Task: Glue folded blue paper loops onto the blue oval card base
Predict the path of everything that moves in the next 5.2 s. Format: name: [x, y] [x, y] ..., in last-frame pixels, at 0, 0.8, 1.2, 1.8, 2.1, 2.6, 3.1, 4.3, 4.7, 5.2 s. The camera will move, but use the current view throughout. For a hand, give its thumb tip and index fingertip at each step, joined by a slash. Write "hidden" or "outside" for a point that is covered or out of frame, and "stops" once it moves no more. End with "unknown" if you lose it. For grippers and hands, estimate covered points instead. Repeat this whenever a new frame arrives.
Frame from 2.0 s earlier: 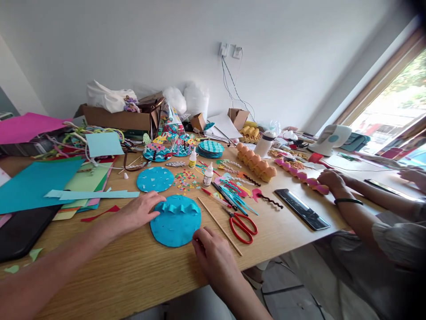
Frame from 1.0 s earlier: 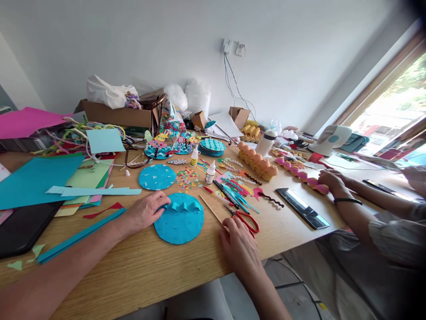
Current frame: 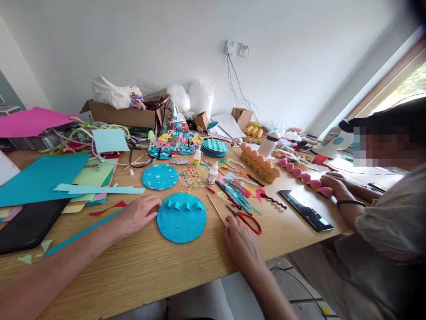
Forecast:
wooden skewer: [225, 224] [178, 234] [177, 235] [187, 229] [191, 228] [189, 230] [189, 230] [176, 241] stops
left hand: [157, 211]/[161, 210] [159, 215]/[158, 215] [159, 215]/[160, 210] [158, 215]/[163, 207] [159, 216]/[165, 209] [159, 215]/[166, 209] [159, 217]/[166, 208] [165, 215]/[172, 202] stops
right hand: [232, 227]/[227, 227] [183, 252]/[171, 233] [183, 253]/[171, 233] [191, 244]/[184, 229] [195, 241]/[188, 230] [194, 243]/[187, 232] [193, 243]/[186, 232] [174, 248]/[169, 229] stops

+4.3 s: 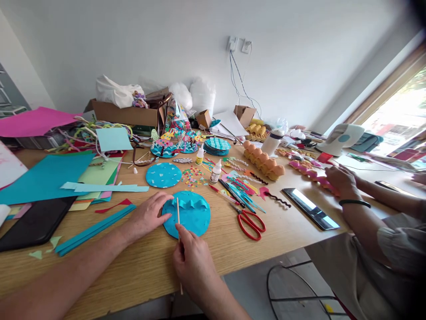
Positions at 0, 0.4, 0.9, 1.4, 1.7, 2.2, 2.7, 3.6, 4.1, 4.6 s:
wooden skewer: [180, 238] [177, 238] [178, 238] [178, 238] [177, 238] [190, 239] [189, 239] [192, 240] [204, 239] [203, 240]
right hand: [179, 246]/[173, 227] [177, 246]/[172, 227] [178, 247]/[173, 230] [178, 247]/[171, 230] [178, 247]/[172, 228] [192, 249]/[186, 227] [190, 247]/[183, 231] [193, 249]/[185, 231] [203, 249]/[197, 228] [203, 247]/[196, 231]

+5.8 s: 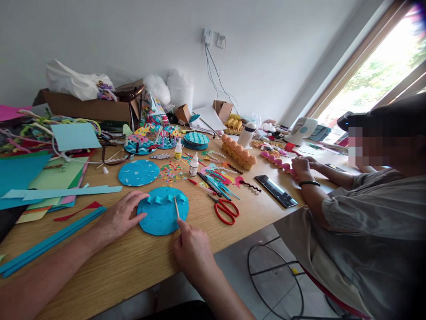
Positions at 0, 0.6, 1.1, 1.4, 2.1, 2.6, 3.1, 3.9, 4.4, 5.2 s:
wooden skewer: [181, 232] [211, 218] [208, 211] [209, 215] stops
blue paper strip: [59, 241] [59, 241] [59, 241] [59, 241] [77, 230] [95, 219] [140, 216] [141, 227] [126, 243] [131, 238]
left hand: [146, 212]/[149, 198] [138, 202]/[145, 195] [84, 200]/[85, 203] [66, 232]/[67, 232] unknown
right hand: [181, 238]/[175, 224] [215, 222]/[209, 215] [211, 213]/[205, 210] [196, 231]/[187, 235] [195, 239]/[184, 241] [179, 219]/[165, 210] [171, 205]/[166, 205] [181, 209]/[174, 211] [160, 232]/[156, 237] [152, 236]/[150, 242]

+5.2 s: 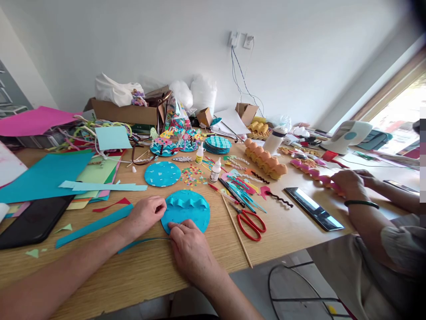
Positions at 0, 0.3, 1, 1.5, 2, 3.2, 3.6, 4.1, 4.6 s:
right hand: [173, 239]/[170, 244] [173, 239]/[169, 245] [174, 239]/[170, 245] [173, 238]/[169, 247] [173, 238]/[169, 247] [174, 239]/[170, 245] [174, 238]/[169, 245] [175, 240]/[169, 245] [170, 248]/[170, 249]

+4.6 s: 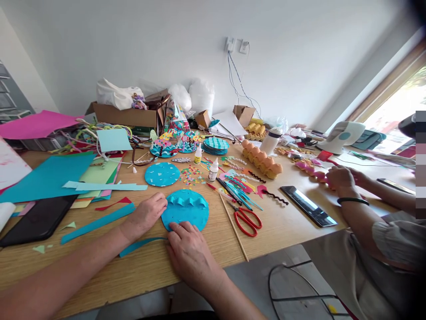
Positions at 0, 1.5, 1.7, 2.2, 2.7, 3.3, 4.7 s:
blue paper strip: [152, 239] [153, 238] [152, 239] [152, 245] [158, 255] [160, 257] [165, 256]
left hand: [165, 205]/[166, 210] [161, 206]/[165, 210] [161, 207]/[164, 211] [162, 212]/[165, 216] [164, 217]/[170, 219] [160, 219]/[169, 220] [161, 219]/[170, 220]
right hand: [170, 244]/[169, 245] [166, 246]/[167, 247] [166, 245]/[167, 246] [165, 247]/[166, 243] [174, 211]/[173, 212] [172, 207]/[169, 210] [174, 206]/[174, 210]

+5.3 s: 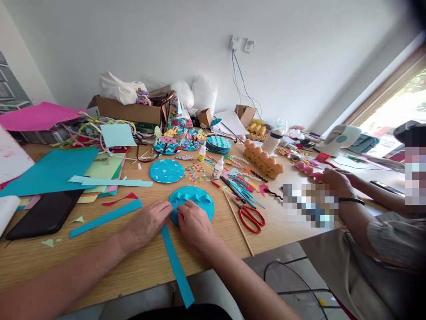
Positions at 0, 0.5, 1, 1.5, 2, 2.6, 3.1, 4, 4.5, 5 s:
blue paper strip: [171, 249] [159, 228] [164, 238] [165, 240] [164, 239] [165, 239] [165, 239] [165, 239] [170, 243] [166, 239]
left hand: [168, 214]/[175, 216] [167, 200]/[172, 200] [174, 202]/[174, 205] [173, 202]/[172, 207] [174, 202]/[175, 205] [175, 202]/[175, 207] [176, 202]/[174, 208] [172, 204]/[173, 207] [185, 211]/[186, 212] [168, 213]/[170, 218]
right hand: [179, 213]/[177, 218] [165, 251]/[162, 246] [184, 215]/[178, 214] [183, 214]/[178, 213] [183, 215]/[178, 210] [183, 216]/[177, 211] [183, 216]/[177, 209] [183, 213]/[178, 207] [191, 215]/[188, 219] [251, 190]/[250, 194]

